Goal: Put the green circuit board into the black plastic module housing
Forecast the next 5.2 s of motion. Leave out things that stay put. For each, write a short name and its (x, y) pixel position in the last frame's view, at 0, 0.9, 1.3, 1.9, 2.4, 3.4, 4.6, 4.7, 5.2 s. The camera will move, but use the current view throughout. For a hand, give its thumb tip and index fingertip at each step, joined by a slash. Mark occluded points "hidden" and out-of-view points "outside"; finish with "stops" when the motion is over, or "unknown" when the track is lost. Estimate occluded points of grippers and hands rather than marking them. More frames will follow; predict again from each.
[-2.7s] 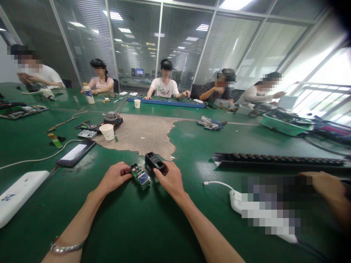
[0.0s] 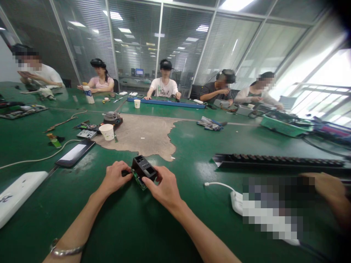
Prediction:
black plastic module housing: (145, 168) (140, 175) (142, 168) (157, 164) (151, 161) (142, 174) (158, 163) (155, 160) (143, 169)
right hand: (146, 178)/(151, 171) (140, 188)/(146, 171) (145, 179)/(148, 168) (159, 172)/(163, 165) (154, 170)/(156, 166) (144, 185)/(148, 177) (161, 171)/(163, 166) (158, 170)/(160, 165) (145, 181)/(149, 172)

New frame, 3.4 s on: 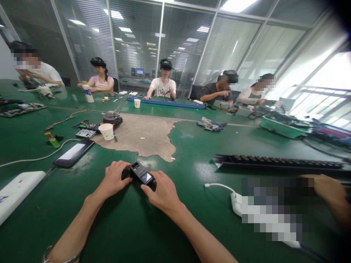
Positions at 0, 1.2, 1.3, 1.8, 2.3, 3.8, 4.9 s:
black plastic module housing: (142, 175) (158, 163) (155, 161) (142, 170) (143, 174) (145, 168) (149, 161)
right hand: (144, 186)/(148, 178) (161, 172)/(163, 167) (158, 171)/(160, 166) (145, 182)/(149, 173) (144, 187)/(149, 176) (149, 176)/(152, 167) (154, 173)/(156, 162)

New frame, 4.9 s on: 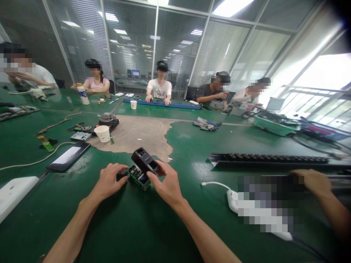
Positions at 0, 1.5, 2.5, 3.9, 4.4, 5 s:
black plastic module housing: (145, 161) (140, 171) (150, 159) (142, 171) (141, 176) (149, 160)
left hand: (128, 176)/(129, 169) (129, 175)/(128, 176) (129, 177)/(131, 170) (128, 173)/(130, 164) (126, 177)/(131, 165) (128, 178)/(132, 168)
right hand: (151, 174)/(153, 162) (143, 182)/(147, 171) (154, 171)/(158, 159) (146, 181)/(149, 170) (145, 189)/(149, 175) (153, 172)/(156, 160)

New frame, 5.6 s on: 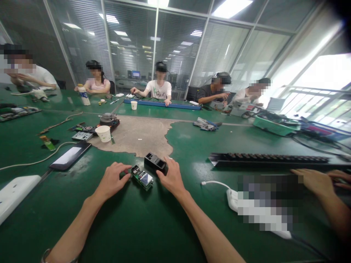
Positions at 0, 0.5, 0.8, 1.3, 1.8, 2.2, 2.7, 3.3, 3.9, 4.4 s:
black plastic module housing: (156, 163) (151, 161) (143, 169) (142, 175) (142, 176) (154, 158) (154, 164) (149, 162) (142, 174) (143, 175)
right hand: (159, 171)/(164, 158) (156, 169)/(158, 159) (148, 179)/(152, 165) (144, 186)/(150, 167) (144, 187)/(148, 174) (157, 169)/(161, 156) (156, 173)/(161, 160) (155, 171)/(157, 161) (146, 186)/(149, 173) (146, 186)/(149, 174)

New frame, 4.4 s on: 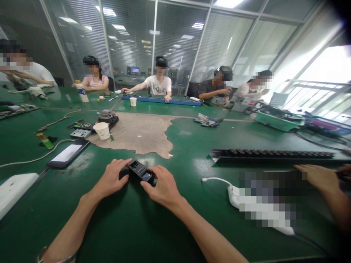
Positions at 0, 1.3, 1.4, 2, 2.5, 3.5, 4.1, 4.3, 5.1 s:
black plastic module housing: (141, 172) (151, 157) (148, 159) (141, 172) (144, 166) (146, 162) (139, 175) (139, 176) (151, 164)
left hand: (127, 174)/(133, 160) (127, 173)/(133, 157) (127, 173)/(133, 158) (125, 178)/(133, 156) (128, 174)/(132, 154) (132, 176)/(133, 156) (130, 180)/(130, 154) (132, 182)/(131, 155) (132, 177)/(135, 159)
right hand: (144, 182)/(147, 171) (156, 165)/(159, 156) (153, 168)/(155, 158) (146, 183)/(146, 168) (148, 174)/(150, 162) (150, 171)/(153, 157) (145, 185)/(145, 170) (145, 186)/(145, 171) (156, 171)/(158, 158)

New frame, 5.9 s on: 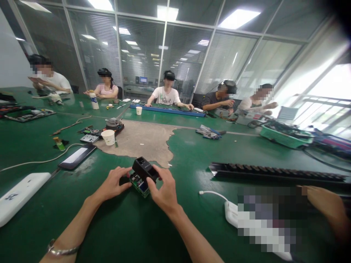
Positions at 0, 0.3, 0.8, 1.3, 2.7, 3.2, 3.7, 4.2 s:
black plastic module housing: (145, 169) (140, 178) (140, 182) (141, 175) (140, 179) (140, 182) (154, 167) (154, 172)
right hand: (151, 178)/(153, 165) (144, 187)/(145, 172) (144, 193)/(145, 180) (146, 185)/(147, 174) (142, 187)/(146, 173) (142, 193)/(145, 179) (156, 175)/(159, 165) (158, 177)/(159, 168)

